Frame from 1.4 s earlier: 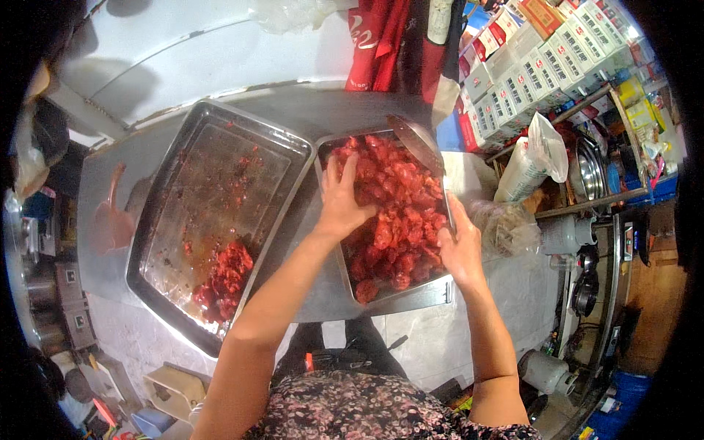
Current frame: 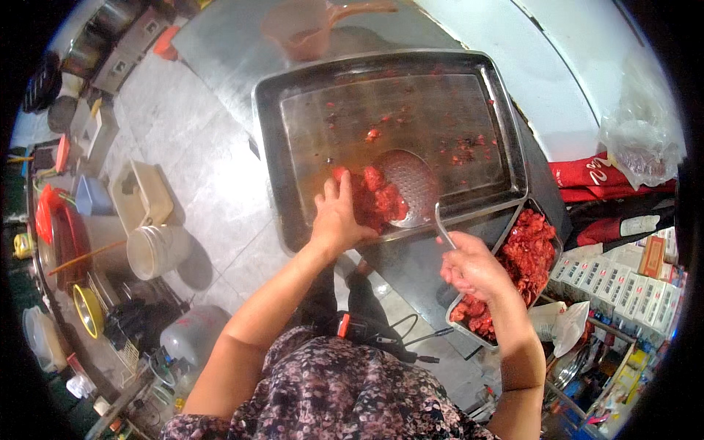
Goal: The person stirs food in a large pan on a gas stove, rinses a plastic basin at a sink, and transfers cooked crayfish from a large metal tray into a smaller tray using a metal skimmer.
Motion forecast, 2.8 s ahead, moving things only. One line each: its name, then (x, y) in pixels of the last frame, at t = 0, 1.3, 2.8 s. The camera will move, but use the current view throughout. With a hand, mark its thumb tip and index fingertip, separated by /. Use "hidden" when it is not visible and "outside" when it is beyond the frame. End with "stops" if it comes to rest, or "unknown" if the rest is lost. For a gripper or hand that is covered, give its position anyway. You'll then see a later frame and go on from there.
metal skimmer: (411, 194) (572, 291) (554, 292)
small pile of cooked crayfish: (372, 200) (565, 276) hidden
large metal tray: (391, 148) (391, 148) (373, 132)
left hand: (369, 236)/(343, 172) (543, 285)/(564, 256) (272, 187)/(274, 176)
right hand: (448, 260)/(438, 242) (548, 335)/(548, 323) (507, 350)/(515, 334)

